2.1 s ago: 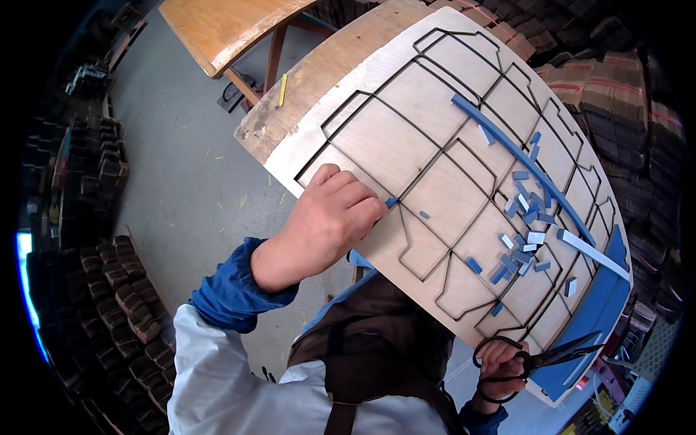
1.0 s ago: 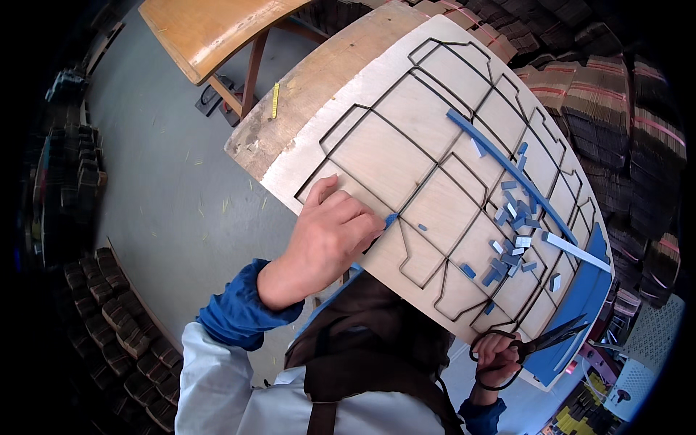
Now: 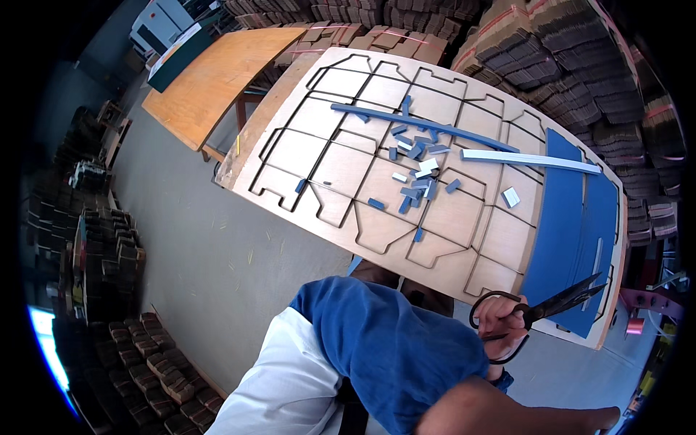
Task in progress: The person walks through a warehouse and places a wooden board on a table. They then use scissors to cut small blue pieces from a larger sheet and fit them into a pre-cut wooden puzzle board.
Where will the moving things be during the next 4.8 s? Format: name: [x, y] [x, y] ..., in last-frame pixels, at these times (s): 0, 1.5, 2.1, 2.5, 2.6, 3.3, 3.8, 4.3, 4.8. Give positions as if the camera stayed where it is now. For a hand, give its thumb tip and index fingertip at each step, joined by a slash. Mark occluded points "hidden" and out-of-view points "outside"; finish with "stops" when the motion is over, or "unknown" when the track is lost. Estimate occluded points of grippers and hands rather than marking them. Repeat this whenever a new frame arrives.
large metal scissors: [532, 313] [520, 303] [517, 306] [514, 306] [511, 304] [450, 284] [249, 253] [255, 248] [254, 246]
long blue foam strip: [426, 124] [426, 124] [431, 126] [431, 127] [425, 122] [243, 243] [260, 251] [263, 247] [266, 244]
small blue foam piece: hidden [427, 216] [404, 232] stops
right hand: [527, 340]/[502, 313] [510, 324]/[495, 302] [504, 327]/[487, 307] [500, 327]/[482, 306] [496, 327]/[483, 305] [417, 309]/[425, 297] [272, 253]/[275, 236] [279, 247]/[280, 232] [277, 247]/[279, 229]

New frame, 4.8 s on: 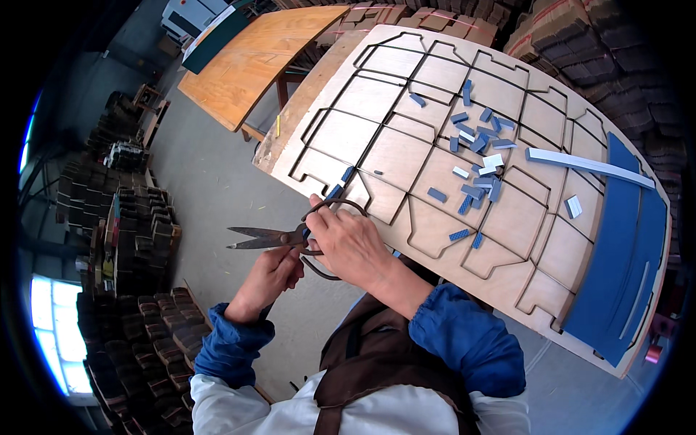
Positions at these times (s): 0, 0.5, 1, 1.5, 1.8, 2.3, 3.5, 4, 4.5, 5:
large metal scissors: [290, 238] [290, 240] [289, 241] [401, 232] [421, 247] [463, 254] [608, 213] [618, 221] [513, 220] [478, 317]
long blue foam strip: [304, 235] [305, 237] [298, 255] [288, 227] [363, 205] [414, 204] [548, 153] [490, 141] stops
small blue foam piece: hidden hidden hidden hidden hidden hidden hidden [570, 226] [467, 244] [325, 180]
left hand: [297, 248]/[302, 267] [297, 252]/[300, 271] [319, 235]/[316, 210] [301, 211]/[311, 187] [358, 225]/[380, 193] [413, 229]/[436, 203] [613, 166]/[613, 164] [571, 207]/[572, 202] [466, 227]/[470, 226] [328, 176]/[329, 171]
right hand: [316, 241]/[319, 221] [316, 241]/[320, 223] [316, 243]/[323, 226] [374, 269]/[399, 257] [399, 290]/[423, 270] [438, 289]/[461, 276] [590, 227]/[609, 244] [569, 238]/[588, 236] [478, 245]/[498, 240] [464, 338]/[479, 331]

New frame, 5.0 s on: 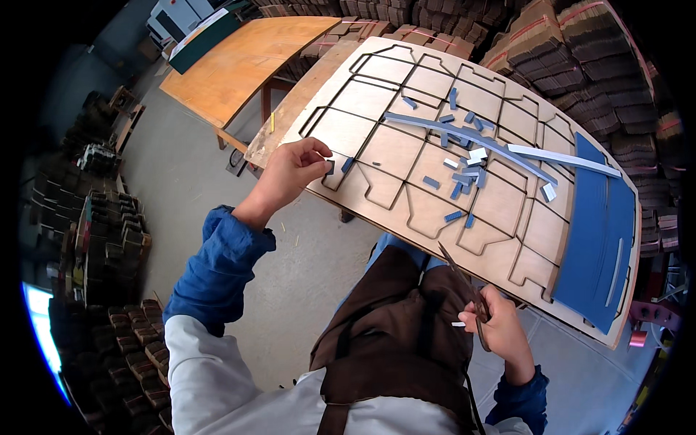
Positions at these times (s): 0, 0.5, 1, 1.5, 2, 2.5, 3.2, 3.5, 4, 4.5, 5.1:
large metal scissors: [474, 296] [488, 296] [487, 297] [485, 297] [486, 297] [487, 298] [477, 295] [470, 298] [439, 305] [465, 317] [624, 295]
long blue foam strip: [476, 138] [476, 138] [476, 138] [476, 138] [476, 138] [476, 138] [476, 138] [476, 138] [476, 138] [466, 138] [437, 234]
small blue foam piece: [329, 167] [339, 178] stops
left hand: [331, 165]/[330, 162] [335, 178]/[331, 176] [337, 180]/[335, 176] [336, 175]/[336, 173] [335, 177]/[336, 176] [337, 180]/[338, 176] [322, 169]/[322, 165] [317, 181]/[319, 175] [362, 165]/[362, 160] [518, 168]/[520, 163] [530, 257]/[536, 231]
right hand: [463, 317]/[477, 309] [477, 323]/[484, 315] [475, 324]/[483, 315] [473, 324]/[482, 315] [473, 325]/[482, 315] [473, 325]/[482, 316] [465, 321]/[473, 312] [458, 322]/[469, 315] [429, 324]/[445, 314] [450, 333]/[465, 326] [602, 278]/[602, 260]

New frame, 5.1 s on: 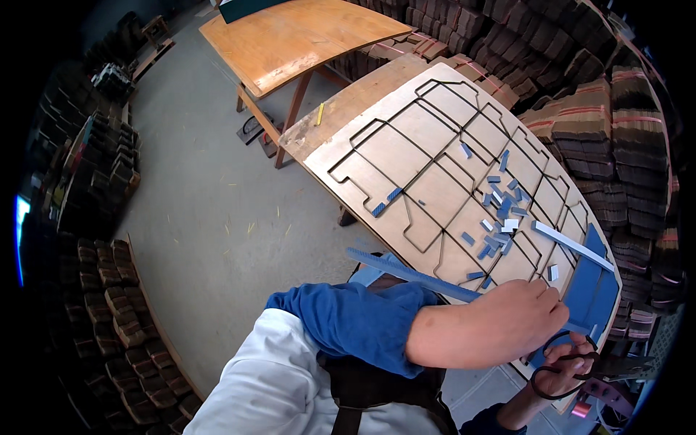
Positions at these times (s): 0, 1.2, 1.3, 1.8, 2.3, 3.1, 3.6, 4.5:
large metal scissors: [587, 376] [477, 326] stops
long blue foam strip: [462, 294] [283, 160] [291, 163] [297, 159] [301, 155] [275, 228] [282, 229] [287, 232]
left hand: [531, 333]/[543, 315] [343, 198]/[351, 189] [350, 202]/[358, 193] [354, 201]/[358, 193] [357, 199]/[361, 192] [343, 206]/[341, 197] [351, 208]/[346, 201] [352, 205]/[344, 200]
right hand: [575, 359]/[578, 343] [448, 334]/[457, 327] stops

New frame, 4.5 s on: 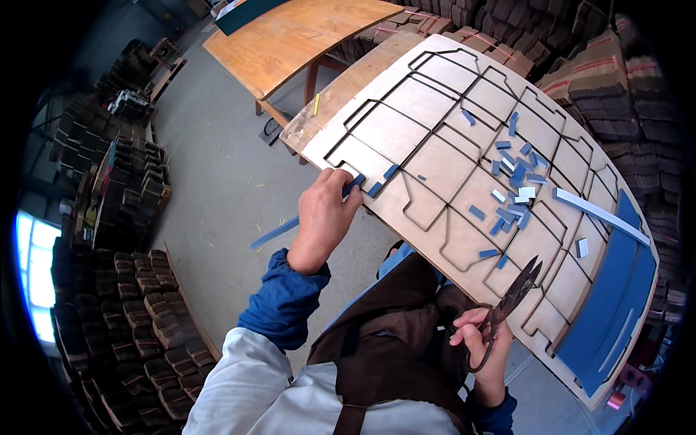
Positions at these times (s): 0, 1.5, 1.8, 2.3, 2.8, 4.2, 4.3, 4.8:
large metal scissors: [496, 314] [461, 313] [434, 311] [421, 298] [398, 301] [330, 265] [331, 272] [343, 275]
long blue foam strip: [297, 221] [337, 197] [359, 233] [371, 273] [349, 279] [288, 295] [290, 292] [308, 287]
left hand: [356, 188]/[347, 183] [348, 195]/[346, 198] [372, 233]/[370, 233] [387, 270]/[385, 266] [366, 285]/[368, 277] [281, 266]/[280, 262] [281, 261]/[280, 257] [307, 259]/[303, 249]
right hand: [464, 326]/[472, 318] [437, 334]/[443, 329] [415, 334]/[431, 326] [393, 332]/[422, 314] [374, 341]/[410, 312] [312, 300]/[346, 281] [317, 309]/[349, 282] [327, 311]/[361, 283]

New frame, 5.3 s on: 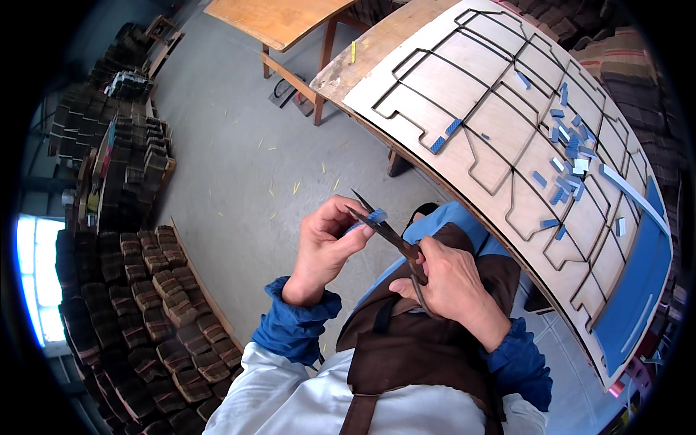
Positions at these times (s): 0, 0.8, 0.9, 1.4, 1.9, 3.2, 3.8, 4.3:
large metal scissors: [406, 248] [674, 227] [667, 240] [648, 256] [650, 250] [475, 298] [478, 296] [481, 297]
long blue foam strip: [352, 231] [528, 210] [548, 208] [623, 197] [579, 168] stops
small blue foam piece: hidden hidden hidden hidden [621, 248] [413, 130] [416, 137] [415, 138]
right hand: [387, 291]/[425, 261] [653, 256]/[674, 264] [646, 263]/[668, 272] [631, 276]/[651, 287] [617, 257]/[628, 252] [464, 313]/[479, 305] stops

